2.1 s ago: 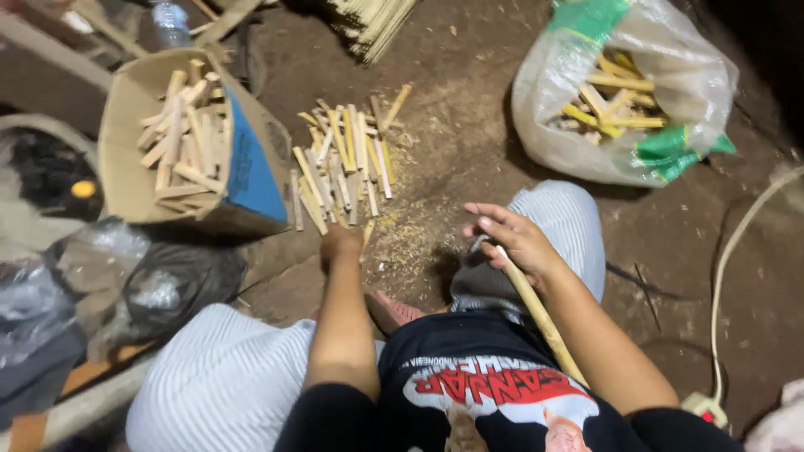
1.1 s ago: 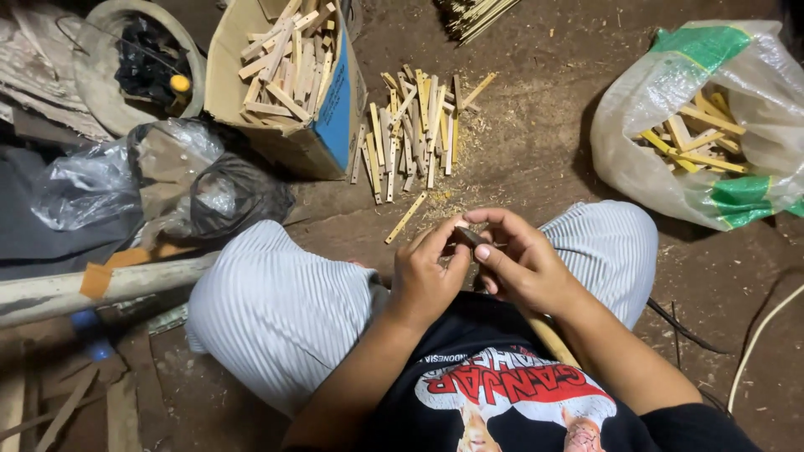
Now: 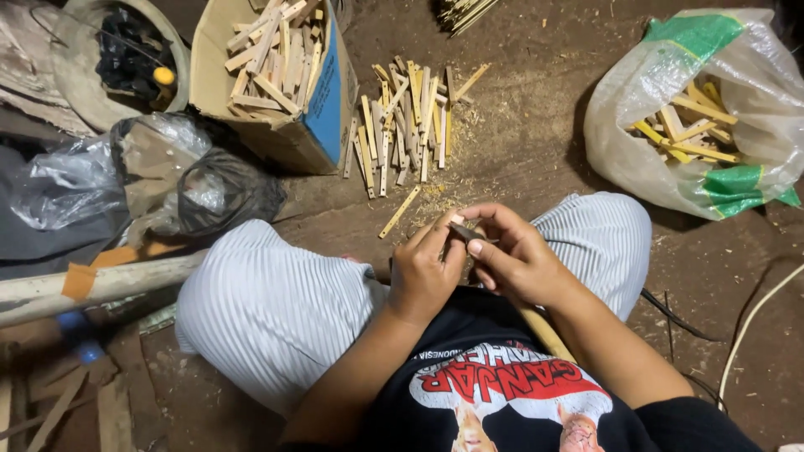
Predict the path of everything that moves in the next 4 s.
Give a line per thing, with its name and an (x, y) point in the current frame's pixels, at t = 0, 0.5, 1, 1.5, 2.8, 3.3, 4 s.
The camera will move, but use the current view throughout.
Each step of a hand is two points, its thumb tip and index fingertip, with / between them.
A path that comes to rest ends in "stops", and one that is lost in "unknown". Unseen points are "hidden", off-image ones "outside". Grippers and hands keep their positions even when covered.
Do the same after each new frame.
knife with long wooden handle: (538, 324) (547, 293) (526, 301) (524, 291) (526, 303) (529, 308) (532, 282)
pale flat bamboo stick: (454, 229) (453, 219) (450, 212) (445, 218) (444, 216) (448, 218) (435, 213)
left hand: (450, 237)/(454, 210) (455, 222)/(459, 196) (448, 214)/(446, 206) (448, 218)/(444, 215) (443, 219)/(448, 220) (431, 217)/(452, 218) (380, 188)/(419, 198)
right hand: (471, 246)/(460, 212) (503, 214)/(491, 187) (468, 231)/(453, 200) (471, 216)/(452, 196) (467, 231)/(452, 207) (474, 238)/(459, 206) (481, 211)/(475, 199)

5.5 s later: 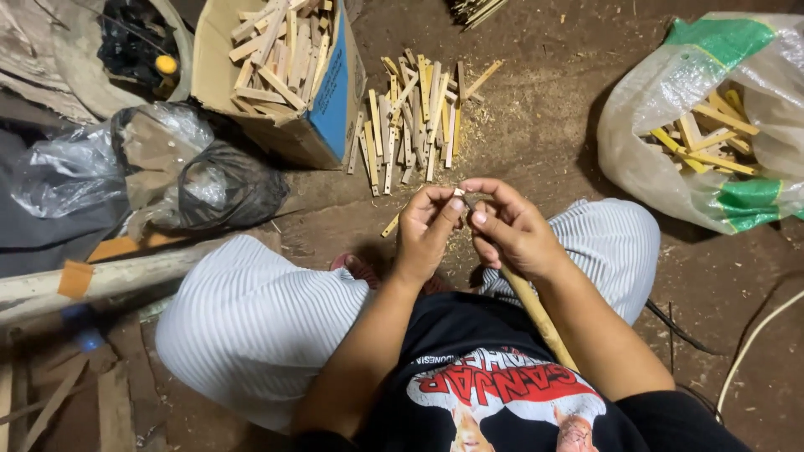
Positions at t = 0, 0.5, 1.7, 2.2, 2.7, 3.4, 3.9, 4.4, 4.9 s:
knife with long wooden handle: (530, 301) (528, 295) (537, 299) (533, 299) (533, 302) (595, 272) (685, 256) (616, 280) (556, 285)
pale flat bamboo stick: (457, 197) (457, 191) (459, 196) (462, 203) (463, 197) (520, 187) (735, 150) (721, 147) (721, 147)
yellowish flat bamboo stick: (391, 226) (391, 226) (391, 226) (391, 226) (391, 226) (391, 226) (391, 226) (451, 208) (542, 144)
left hand: (460, 200)/(460, 196) (459, 195)/(458, 191) (463, 200)/(458, 201) (466, 208)/(460, 207) (460, 198)/(470, 198) (524, 170)/(532, 159) (427, 204)/(430, 181) (404, 222)/(401, 221) (474, 183)/(473, 157)
right hand: (475, 217)/(466, 185) (477, 209)/(467, 185) (481, 203)/(469, 179) (481, 208)/(469, 186) (482, 217)/(472, 188) (561, 163)/(560, 154) (784, 169)/(793, 173) (601, 178)/(591, 159) (514, 198)/(504, 165)

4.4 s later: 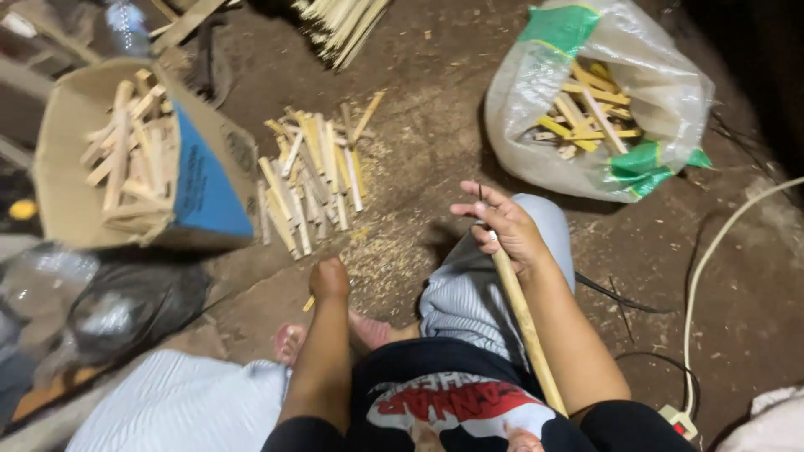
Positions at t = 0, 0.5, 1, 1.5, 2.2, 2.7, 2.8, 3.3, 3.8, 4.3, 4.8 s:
knife with long wooden handle: (518, 301) (437, 346) (417, 390) (422, 393) (426, 378) (424, 390) (425, 392) (440, 366) (418, 381) (441, 349) (417, 385)
yellowish flat bamboo stick: (310, 301) (318, 272) (286, 325) (280, 339) (311, 303) (315, 306) (315, 309) (306, 312) (305, 304) (297, 328) (312, 308)
left hand: (336, 275)/(335, 274) (335, 263)/(326, 238) (322, 310)/(313, 294) (317, 319)/(311, 307) (329, 290)/(330, 273) (336, 292)/(332, 283) (338, 294)/(334, 285) (322, 297)/(335, 288) (330, 291)/(336, 280) (333, 308)/(337, 298) (333, 296)/(337, 289)
right hand: (475, 206)/(466, 186) (373, 270)/(359, 236) (341, 315)/(326, 280) (348, 317)/(330, 288) (356, 303)/(341, 270) (351, 318)/(332, 293) (353, 319)/(332, 294) (379, 286)/(362, 255) (348, 311)/(331, 275) (377, 270)/(361, 246) (350, 316)/(331, 286)

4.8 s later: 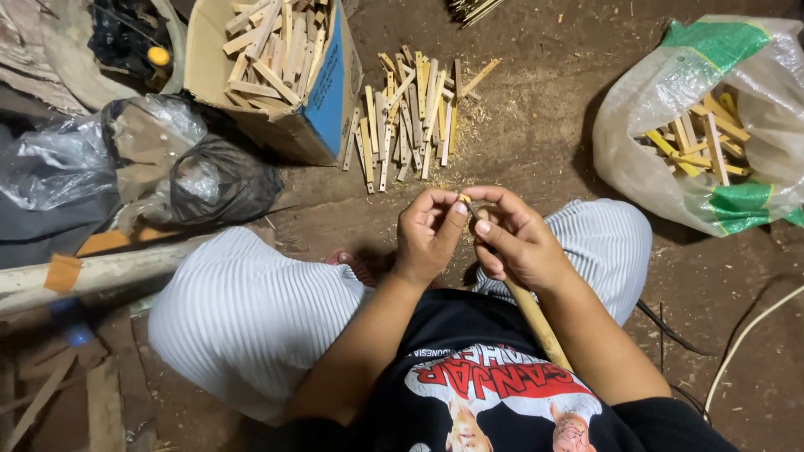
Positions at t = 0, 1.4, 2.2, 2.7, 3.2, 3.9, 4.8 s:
knife with long wooden handle: (529, 308) (545, 292) (538, 308) (536, 307) (542, 307) (548, 300) (537, 312)
left hand: (460, 207)/(461, 204) (435, 187)/(435, 175) (468, 216)/(469, 180) (468, 218)/(473, 206) (478, 221)/(474, 199) (463, 205)/(473, 202) (468, 211)/(464, 208)
right hand: (478, 228)/(467, 195) (507, 202)/(496, 188) (486, 215)/(479, 181) (484, 217)/(477, 188) (493, 220)/(483, 193) (516, 209)/(513, 178) (485, 225)/(475, 198)

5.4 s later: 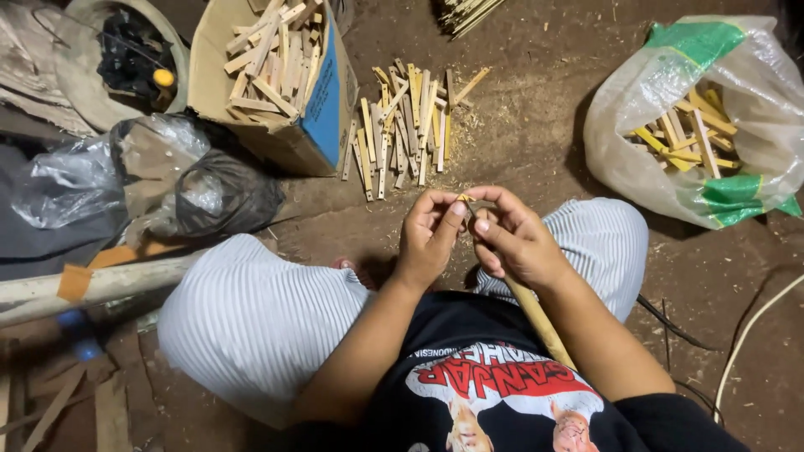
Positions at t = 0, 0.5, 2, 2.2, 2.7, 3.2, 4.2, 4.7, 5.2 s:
knife with long wooden handle: (531, 309) (532, 306) (571, 289) (630, 270) (633, 313) (566, 256) (520, 322) (532, 309) (517, 323)
yellowish flat bamboo stick: (462, 200) (459, 201) (497, 217) (615, 164) (692, 147) stops
wide tan bamboo stick: hidden hidden hidden hidden (441, 130) (465, 164) (441, 215) stops
left hand: (459, 206)/(461, 201) (460, 208)/(457, 205) (461, 236)/(467, 226) (447, 197)/(448, 190) (435, 156)/(433, 155) (446, 204)/(444, 193) (436, 240)/(438, 203) (439, 239)/(444, 209) (439, 228)/(441, 219)
right hand: (478, 226)/(468, 194) (479, 222)/(467, 198) (538, 192)/(541, 175) (664, 158)/(675, 147) (615, 222)/(611, 207) (533, 161)/(533, 151) (458, 239)/(446, 208) (479, 218)/(464, 195) (460, 248)/(447, 211)

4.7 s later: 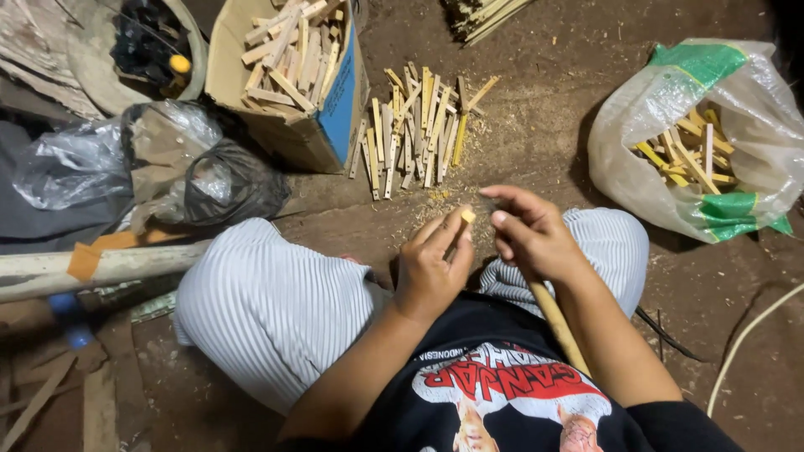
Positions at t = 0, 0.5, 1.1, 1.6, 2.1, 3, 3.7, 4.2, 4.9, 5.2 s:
wide tan bamboo stick: (466, 220) (464, 216) (467, 220) (468, 213) (470, 223) (464, 231) (467, 221) (473, 235) (469, 216) (474, 229)
left hand: (463, 234)/(469, 205) (462, 224)/(463, 215) (469, 224)/(464, 221) (459, 214)/(464, 208) (463, 230)/(469, 213) (446, 211)/(441, 199) (466, 224)/(459, 218) (476, 236)/(470, 228) (468, 220)/(465, 216) (475, 233)/(472, 228)
right hand: (500, 217)/(486, 194) (484, 243)/(472, 207) (487, 242)/(474, 211) (492, 236)/(480, 199) (509, 216)/(497, 191) (524, 211)/(519, 189) (484, 242)/(471, 213) (511, 211)/(502, 187) (488, 237)/(475, 212) (509, 215)/(498, 192)

